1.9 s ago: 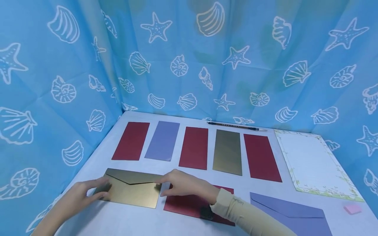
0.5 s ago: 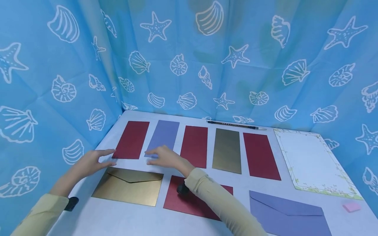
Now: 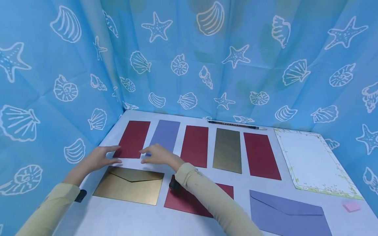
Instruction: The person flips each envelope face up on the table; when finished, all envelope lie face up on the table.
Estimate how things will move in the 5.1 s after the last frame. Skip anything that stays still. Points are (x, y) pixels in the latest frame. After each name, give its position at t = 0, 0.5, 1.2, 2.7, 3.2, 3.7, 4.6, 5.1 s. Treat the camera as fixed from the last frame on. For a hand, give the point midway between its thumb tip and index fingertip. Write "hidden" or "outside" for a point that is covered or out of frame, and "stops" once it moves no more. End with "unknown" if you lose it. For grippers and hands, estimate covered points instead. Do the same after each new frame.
left hand: (127, 153) (130, 153) (130, 153) (133, 155) (138, 149) (138, 146) (125, 145) (122, 146)
right hand: (146, 156) (142, 156) (143, 158) (147, 147) (144, 143) (140, 141) (138, 155) (138, 159)

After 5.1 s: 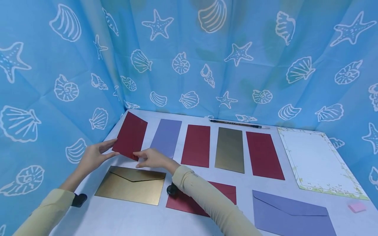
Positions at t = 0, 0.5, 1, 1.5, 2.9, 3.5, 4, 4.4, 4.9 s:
left hand: (124, 146) (123, 148) (124, 151) (124, 152) (132, 155) (140, 155) (153, 155) (161, 154) (163, 150)
right hand: (140, 159) (139, 159) (140, 159) (140, 160) (143, 158) (157, 156) (168, 156) (174, 154) (174, 153)

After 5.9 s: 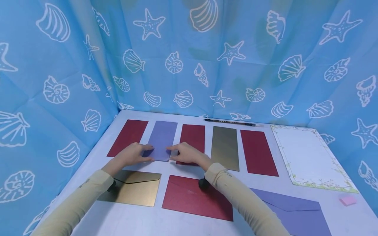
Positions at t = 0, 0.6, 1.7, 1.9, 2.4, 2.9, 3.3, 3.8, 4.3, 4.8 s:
left hand: (159, 153) (160, 152) (167, 145) (166, 146) (161, 143) (160, 144) (157, 144) (153, 146) (151, 149) (151, 152)
right hand: (172, 152) (175, 146) (168, 142) (167, 143) (166, 145) (167, 149) (167, 153) (167, 155) stops

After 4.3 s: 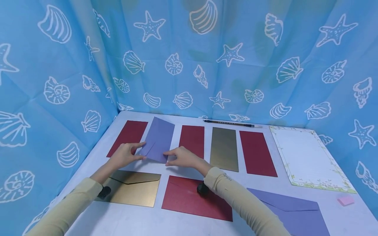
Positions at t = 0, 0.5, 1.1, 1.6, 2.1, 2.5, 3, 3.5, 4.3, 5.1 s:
left hand: (151, 149) (150, 152) (150, 154) (154, 155) (156, 158) (155, 156) (155, 156) (162, 158) (183, 164) (189, 158)
right hand: (169, 158) (169, 157) (169, 158) (167, 158) (167, 161) (166, 160) (167, 158) (178, 158) (201, 161) (205, 167)

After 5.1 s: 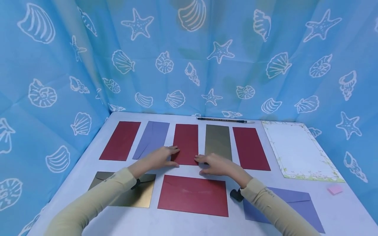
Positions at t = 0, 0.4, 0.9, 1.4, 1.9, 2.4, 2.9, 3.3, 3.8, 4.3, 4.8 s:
left hand: (183, 157) (182, 158) (182, 157) (184, 157) (189, 157) (192, 150) (192, 147) (188, 145) (183, 147) (179, 149) (178, 151)
right hand: (199, 165) (199, 165) (205, 153) (203, 149) (199, 148) (195, 146) (192, 144) (191, 146) (191, 152) stops

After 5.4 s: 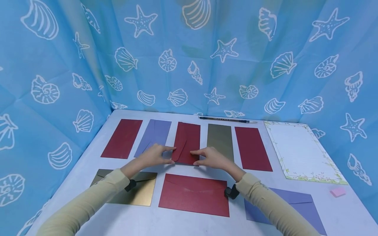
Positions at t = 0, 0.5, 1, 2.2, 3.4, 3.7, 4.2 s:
left hand: (180, 155) (179, 156) (181, 159) (191, 157) (216, 158) stops
right hand: (195, 157) (195, 157) (197, 160) (204, 157) (233, 158) stops

